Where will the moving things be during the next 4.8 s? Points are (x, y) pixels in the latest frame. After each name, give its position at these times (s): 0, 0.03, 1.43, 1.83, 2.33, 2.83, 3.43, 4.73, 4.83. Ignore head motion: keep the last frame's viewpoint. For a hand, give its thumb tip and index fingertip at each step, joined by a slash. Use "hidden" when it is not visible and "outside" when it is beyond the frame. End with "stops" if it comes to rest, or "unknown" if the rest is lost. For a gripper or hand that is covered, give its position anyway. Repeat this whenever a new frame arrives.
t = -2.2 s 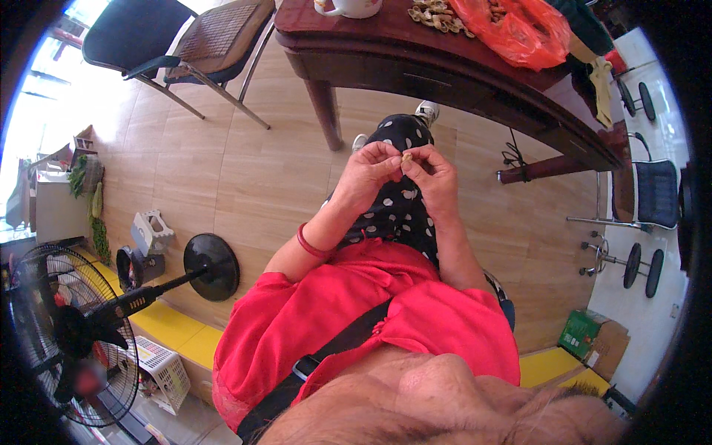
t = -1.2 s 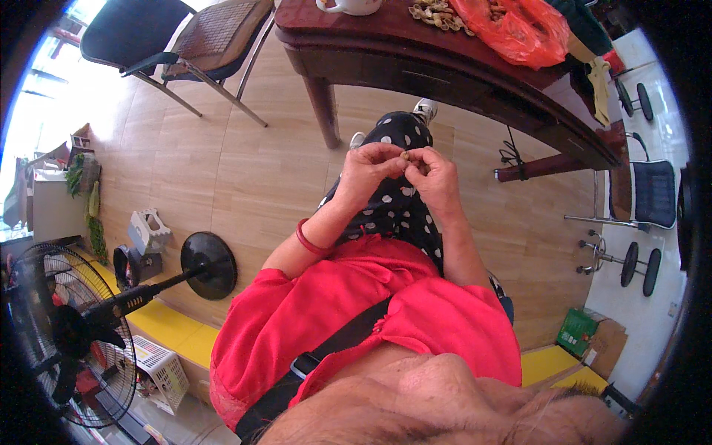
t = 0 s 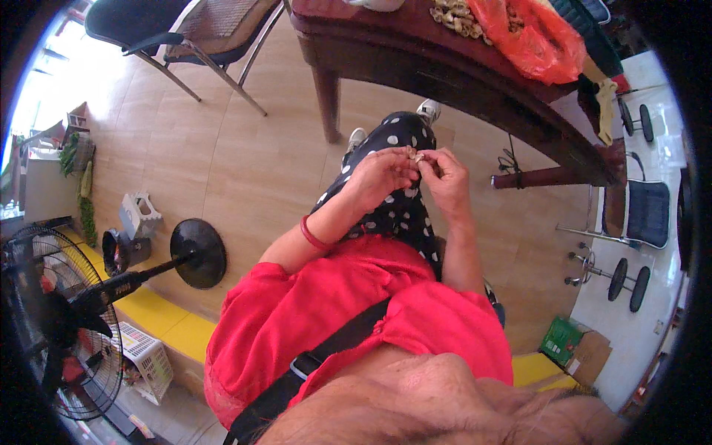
peanut: (416, 159) (416, 158) (433, 140) (413, 152) (415, 155) (421, 160) (421, 167) (409, 171) (409, 171)
left hand: (401, 158)/(413, 153) (401, 158)/(413, 153) (427, 155)/(424, 145) (408, 155)/(406, 155) (403, 152)/(410, 151) (410, 158)/(419, 157) (410, 158)/(418, 161) (405, 170)/(416, 169) (405, 170)/(416, 169)
right hand: (422, 163)/(421, 156) (423, 161)/(422, 155) (477, 126)/(448, 111) (460, 138)/(433, 122) (420, 161)/(421, 149) (416, 165)/(419, 156) (420, 170)/(426, 172) (411, 177)/(415, 174) (411, 177)/(415, 175)

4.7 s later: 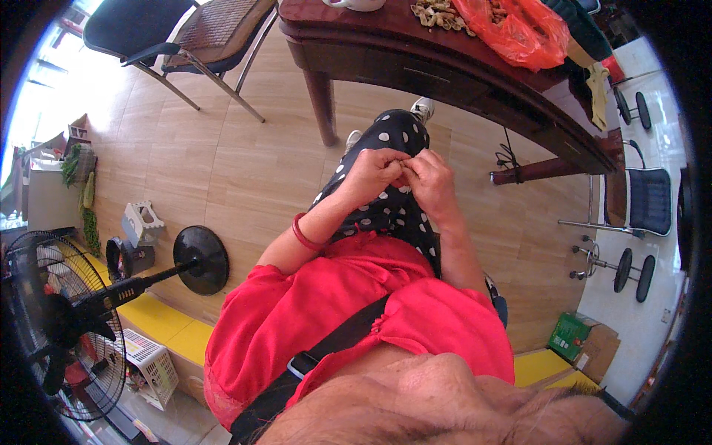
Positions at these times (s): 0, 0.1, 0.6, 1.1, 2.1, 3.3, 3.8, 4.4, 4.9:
peanut: (403, 165) (402, 165) (403, 165) (408, 160) (406, 151) (404, 159) (402, 157) (407, 159) (417, 165)
left hand: (399, 163)/(409, 163) (398, 164)/(409, 163) (398, 165)/(408, 163) (396, 155)/(410, 154) (396, 149)/(409, 143) (398, 152)/(418, 141) (392, 149)/(417, 140) (398, 152)/(417, 148) (408, 159)/(413, 158)
right hand: (405, 170)/(408, 167) (405, 171)/(408, 168) (405, 171)/(406, 166) (412, 161)/(410, 158) (413, 165)/(413, 153) (446, 151)/(441, 144) (430, 160)/(431, 157) (411, 164)/(415, 159) (421, 171)/(425, 159)

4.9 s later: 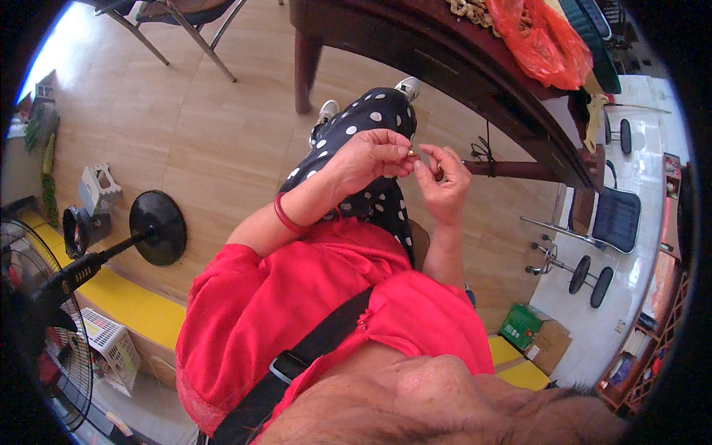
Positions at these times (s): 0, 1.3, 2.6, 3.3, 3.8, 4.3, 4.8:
peanut: (412, 154) (415, 152) (422, 305) hidden hidden hidden hidden
left hand: (403, 146)/(408, 146) (409, 151)/(411, 148) (399, 152)/(401, 155) (386, 141)/(392, 145) (378, 132)/(386, 138) (349, 7)/outside outside
right hand: (416, 162)/(422, 150) (416, 158)/(421, 151) (426, 298)/(419, 286) (445, 63)/(434, 57) outside (495, 33)/(498, 31) (495, 34)/(495, 36)

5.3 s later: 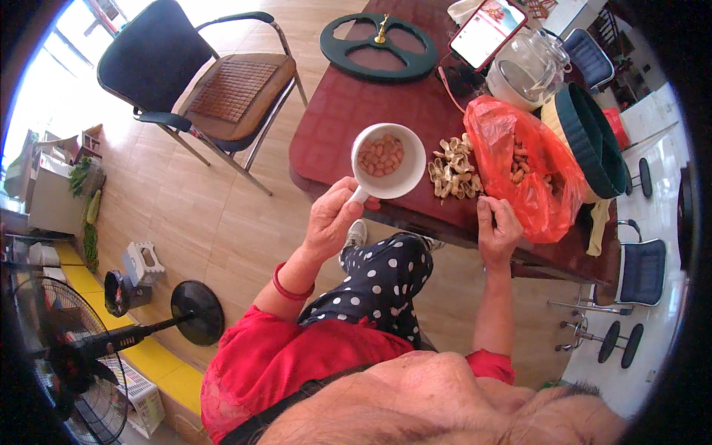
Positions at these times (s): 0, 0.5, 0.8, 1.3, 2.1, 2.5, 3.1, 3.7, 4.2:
white mug: (388, 161) (383, 142) (377, 132) stops
peanut: hidden hidden hidden hidden hidden hidden hidden (450, 239) (386, 296)
left hand: (360, 204)/(374, 205) (352, 178)/(370, 186) (351, 164)/(367, 177) (329, 189)/(331, 173) (350, 262)/(353, 263) (355, 278)/(357, 281) (362, 291)/(363, 294) (359, 288)/(361, 290) (377, 300)/(377, 294)
right hand: (483, 202)/(485, 200) (506, 194)/(507, 192) (521, 164)/(515, 154) (502, 154)/(498, 148) (495, 146)/(491, 140) (495, 138)/(492, 134) (532, 133)/(531, 126) (464, 235)/(456, 237) (393, 286)/(386, 289)

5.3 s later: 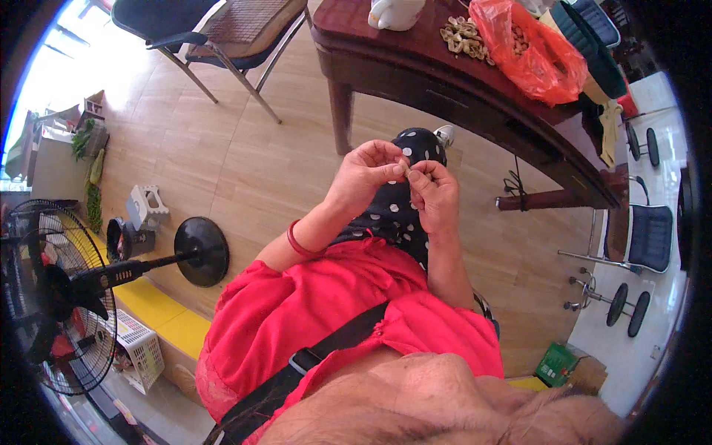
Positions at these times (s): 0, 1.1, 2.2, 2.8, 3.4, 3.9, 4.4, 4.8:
peanut: (405, 167) (417, 176) (412, 176) (413, 174) (418, 176) hidden hidden hidden
left hand: (399, 164)/(401, 155) (409, 177)/(411, 169) (408, 173)/(411, 172) (400, 166)/(412, 163) (406, 170)/(417, 169) (400, 165)/(410, 158) (385, 154)/(394, 142) (358, 40)/(367, 25)
right hand: (414, 170)/(412, 171) (417, 178)/(416, 178) (411, 179)/(412, 181) (422, 180)/(420, 173) (421, 182)/(421, 175) (404, 173)/(410, 164) (444, 89)/(449, 88) (466, 35)/(470, 31)

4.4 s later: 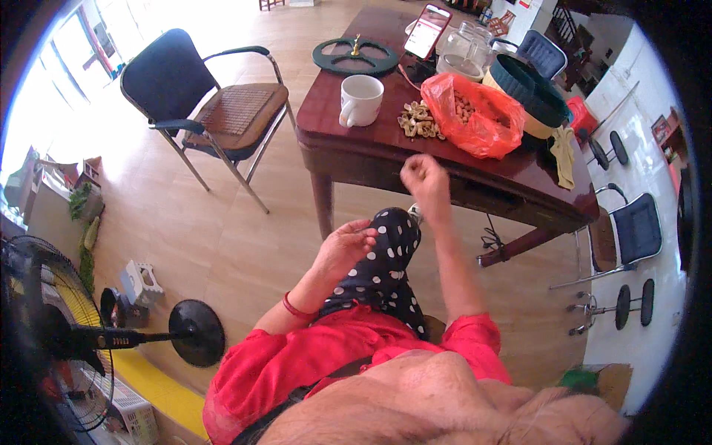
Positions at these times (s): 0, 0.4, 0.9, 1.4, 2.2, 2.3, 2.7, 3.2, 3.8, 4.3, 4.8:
peanut: hidden hidden hidden hidden (387, 228) (390, 228) (382, 225) (370, 222) (354, 218) (369, 227) (374, 227)
left hand: (362, 234)/(368, 222) (329, 140)/(335, 126) (373, 73)/(372, 63) (380, 208)/(376, 203) (383, 236)/(379, 235) (385, 238)/(381, 235) (357, 207)/(363, 217) (344, 205)/(349, 214) (348, 211)/(354, 222) (360, 222)/(370, 222) (363, 229)/(366, 226)
right hand: (403, 169)/(408, 167) (417, 116)/(420, 111) (428, 117)/(427, 117) (427, 160)/(421, 161) (393, 212)/(381, 211) (397, 213)/(385, 211) (396, 208)/(394, 217) (238, 380)/(251, 369) (280, 380)/(316, 372) (390, 225)/(391, 228) (373, 235)/(376, 228)

